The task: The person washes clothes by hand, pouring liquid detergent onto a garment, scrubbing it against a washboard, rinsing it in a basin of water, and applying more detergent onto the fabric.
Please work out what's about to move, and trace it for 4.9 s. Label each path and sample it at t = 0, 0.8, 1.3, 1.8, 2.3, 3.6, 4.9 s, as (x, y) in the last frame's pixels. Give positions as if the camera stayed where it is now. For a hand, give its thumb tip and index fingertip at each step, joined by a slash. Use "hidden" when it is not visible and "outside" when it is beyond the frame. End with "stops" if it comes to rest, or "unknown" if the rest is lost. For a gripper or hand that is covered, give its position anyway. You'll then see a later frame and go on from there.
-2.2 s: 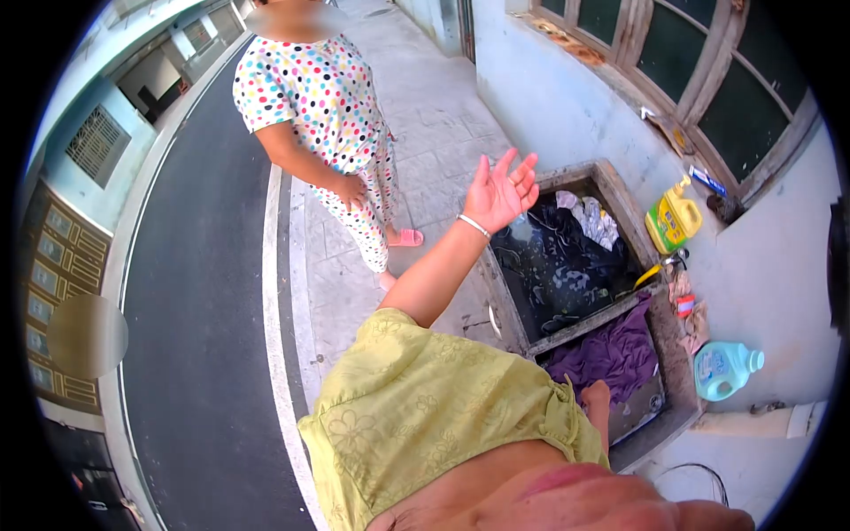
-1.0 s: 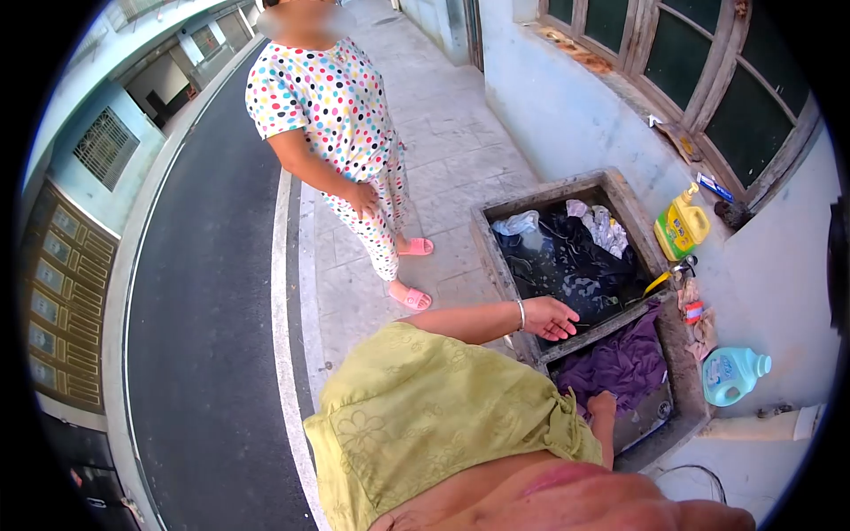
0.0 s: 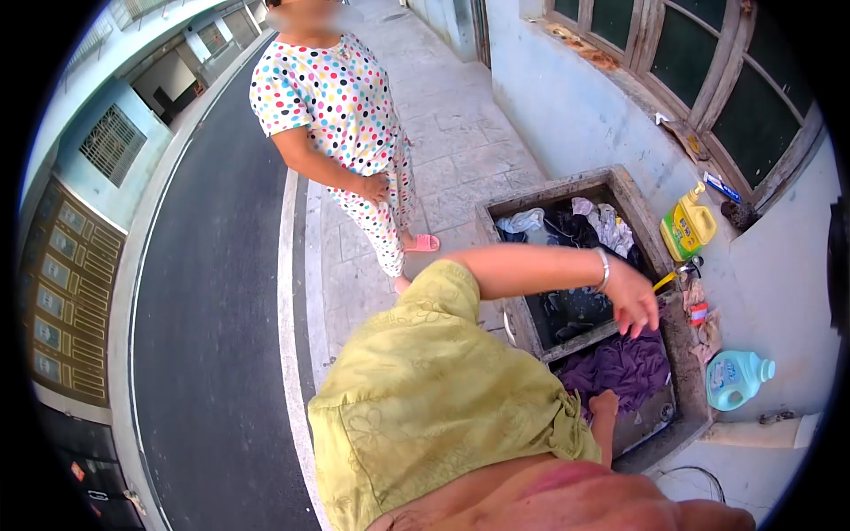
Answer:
left hand: (644, 320)/(654, 324) (557, 318)/(567, 318) (549, 315)/(558, 315) (544, 314)/(556, 314) (546, 312)/(558, 312) (604, 367)/(609, 378) (581, 395)/(606, 377)

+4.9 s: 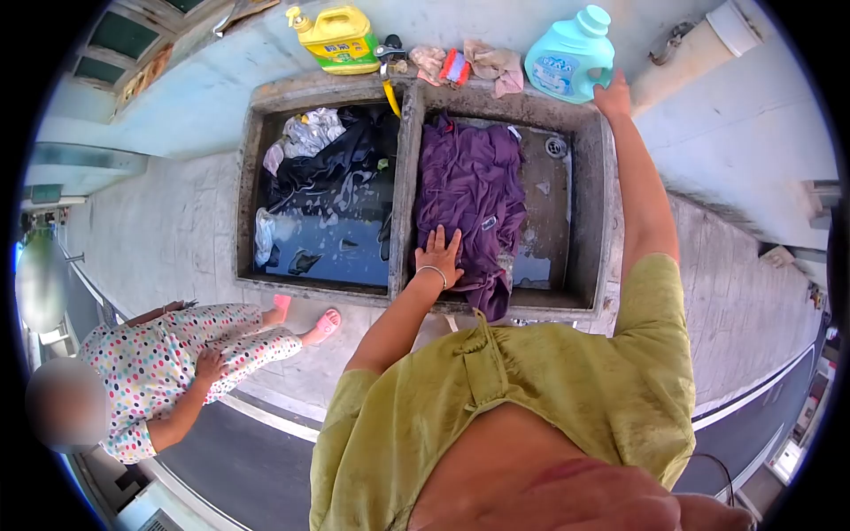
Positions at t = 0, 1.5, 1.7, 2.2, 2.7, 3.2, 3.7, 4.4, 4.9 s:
light blue detergent bottle: (568, 61) (532, 229) (540, 223) (546, 228) (542, 243) (539, 231) (558, 213) (525, 234) (525, 242)
light blue bottle cap: (592, 21) (444, 220) (424, 245) (415, 262) (411, 265) (408, 267) (404, 267) (450, 184) (480, 194)
left hand: (461, 265)/(458, 224) (412, 210)/(435, 235) (394, 236)/(418, 257) (383, 257)/(409, 273) unknown
right hand: (591, 78)/(610, 63) (544, 234)/(560, 218) (550, 225)/(570, 209) (550, 227)/(571, 214) (546, 245)/(567, 229) (537, 228)/(557, 212) (552, 204)/(574, 192) (541, 240)/(554, 223) (545, 244)/(551, 224)

